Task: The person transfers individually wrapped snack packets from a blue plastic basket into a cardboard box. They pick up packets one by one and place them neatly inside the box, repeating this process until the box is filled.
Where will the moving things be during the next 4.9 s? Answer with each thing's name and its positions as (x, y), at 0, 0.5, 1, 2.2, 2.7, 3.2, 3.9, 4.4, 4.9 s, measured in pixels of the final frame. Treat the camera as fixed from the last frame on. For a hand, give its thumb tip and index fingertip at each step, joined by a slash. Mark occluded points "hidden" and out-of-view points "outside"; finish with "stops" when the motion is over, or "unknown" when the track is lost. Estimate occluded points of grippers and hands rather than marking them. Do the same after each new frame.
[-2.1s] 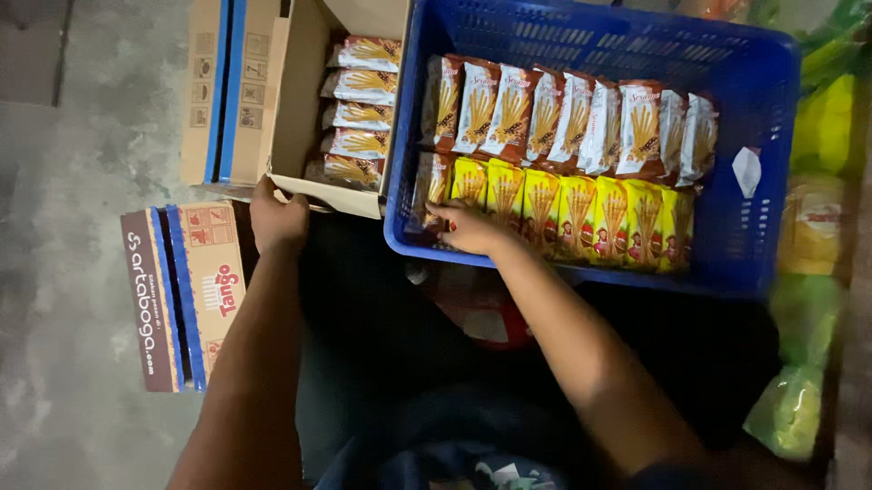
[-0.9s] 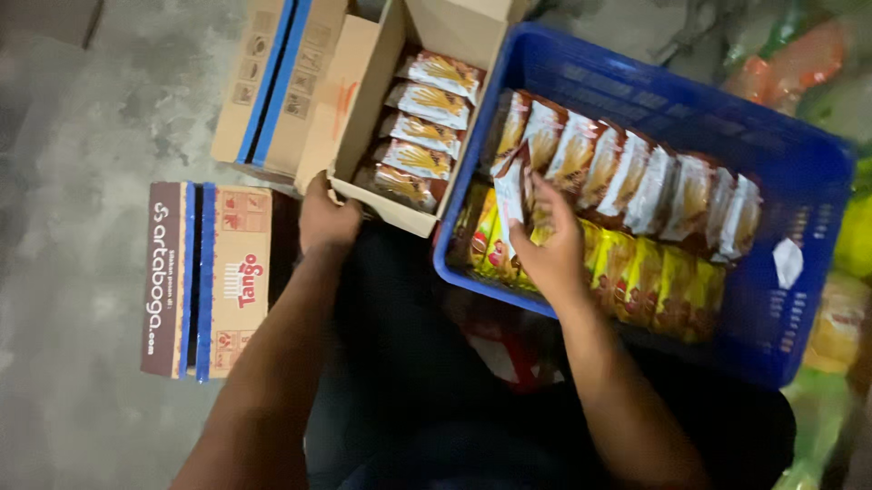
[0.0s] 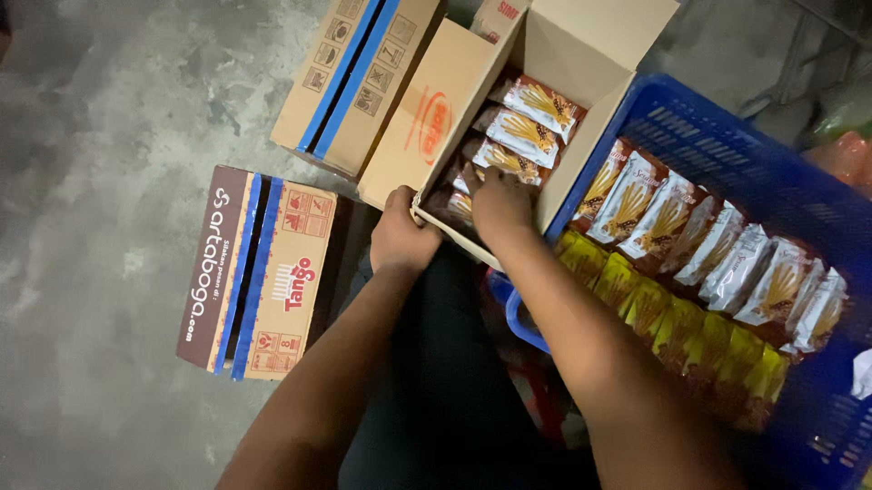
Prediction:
white and brown snack packet: (820, 310) (820, 310) (820, 310) (820, 310) (820, 310) (819, 310) (796, 332) (782, 348) (616, 253)
left hand: (433, 225)/(423, 214) (437, 222)/(419, 217) (430, 235)/(419, 213) (531, 315)/(528, 295) (531, 312)/(528, 293) (536, 315)/(527, 297) (544, 321)/(537, 306) (527, 329)/(524, 324) (453, 262)/(403, 203)
right hand: (487, 201)/(470, 178) (459, 215)/(452, 191) (481, 202)/(473, 183) (811, 356)/(820, 346) (755, 359)/(768, 342) (754, 356)/(779, 332) (755, 354)/(806, 353) (794, 366)/(805, 343) (625, 295)/(628, 242)

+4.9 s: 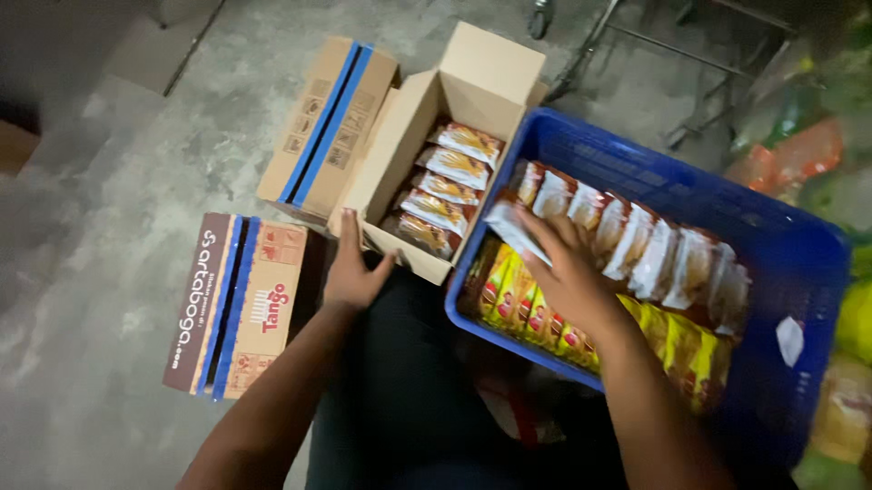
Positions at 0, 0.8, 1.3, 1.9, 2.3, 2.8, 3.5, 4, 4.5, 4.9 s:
white and brown snack packet: (518, 231) (449, 188) (450, 190) (437, 185) stops
white and brown snack packet: (692, 272) (692, 272) (692, 272) (692, 272) (692, 272) (692, 272) (684, 264) (692, 292) (721, 302) (641, 324)
left hand: (397, 260)/(350, 215) (397, 248)/(358, 204) (396, 253)/(359, 207) (400, 251)/(362, 206) (376, 253)/(356, 225) (503, 323)/(503, 307) (504, 320)/(496, 312) (505, 322)/(496, 313) (486, 314)/(482, 305) (364, 247)/(320, 221)
right hand: (524, 260)/(517, 217) (433, 215)/(425, 184) (408, 199)/(420, 179) (435, 195)/(436, 178) (584, 293)/(575, 278) (717, 347)/(709, 346) (672, 327)/(677, 299) (685, 328)/(718, 302) (729, 339)/(728, 305) (653, 339)/(651, 304)

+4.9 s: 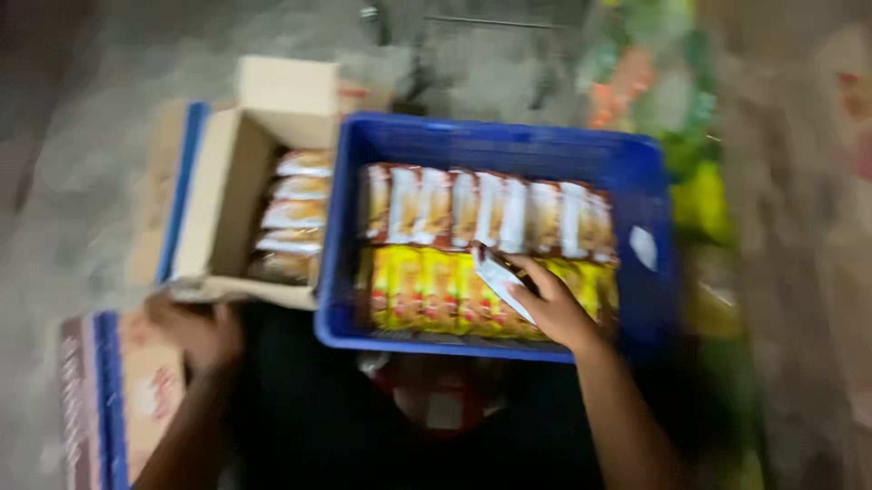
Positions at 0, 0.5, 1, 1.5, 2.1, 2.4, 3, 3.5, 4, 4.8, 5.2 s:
white and brown snack packet: (503, 282) (332, 238) (296, 185) (309, 193) (309, 192) (299, 186) stops
left hand: (225, 302)/(161, 293) (237, 297)/(215, 269) (232, 294)/(219, 268) (229, 295)/(218, 267) (228, 297)/(218, 269) (230, 294)/(217, 267) (288, 318)/(271, 310) (384, 327)/(381, 318) (374, 325)/(373, 318) (386, 320)/(379, 316) (371, 321)/(369, 321)
right hand: (510, 292)/(504, 261) (342, 253)/(320, 215) (294, 203)/(281, 178) (266, 227)/(274, 199) (266, 226)/(274, 189) (263, 225)/(247, 202) (507, 305)/(491, 300) (614, 247)/(607, 238) (552, 255)/(583, 237) (572, 262)/(585, 235) (577, 245)/(583, 223)

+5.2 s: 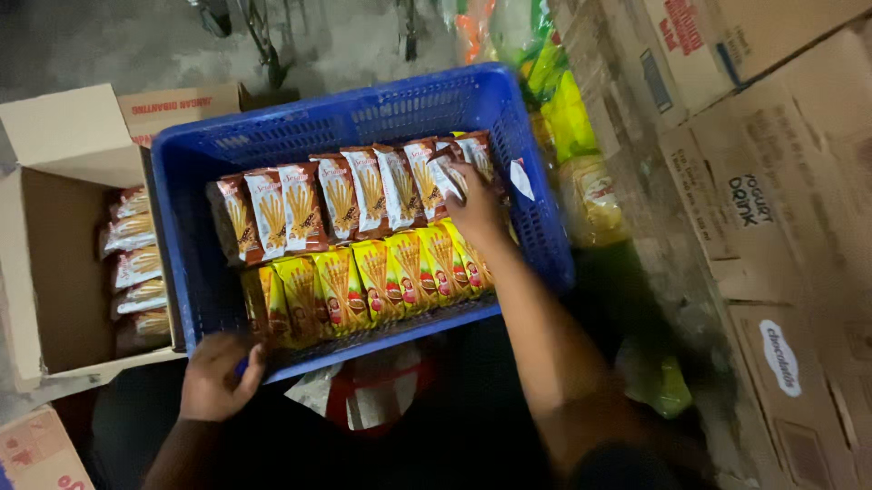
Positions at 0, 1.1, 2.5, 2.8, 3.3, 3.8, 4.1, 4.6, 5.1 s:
white and brown snack packet: (448, 177) (57, 236) (127, 213) (120, 208) stops
white and brown snack packet: (398, 186) (398, 186) (398, 186) (398, 186) (398, 186) (398, 186) (398, 186) (404, 204) (412, 213)
left hand: (256, 358)/(255, 358) (112, 380)/(42, 360) (109, 382)/(53, 356) (101, 385)/(49, 358) (115, 381)/(46, 366) (209, 373)/(184, 373) (217, 351)/(196, 351) (217, 358)/(206, 347) (221, 356)/(204, 355)
right hand: (452, 202)/(452, 177) (99, 251)/(38, 230) (101, 279)/(105, 220) (102, 246)/(107, 218) (276, 316)/(262, 316) (418, 235)/(415, 237) (411, 237)/(403, 215) (404, 264)/(398, 257) (405, 255)/(418, 220)

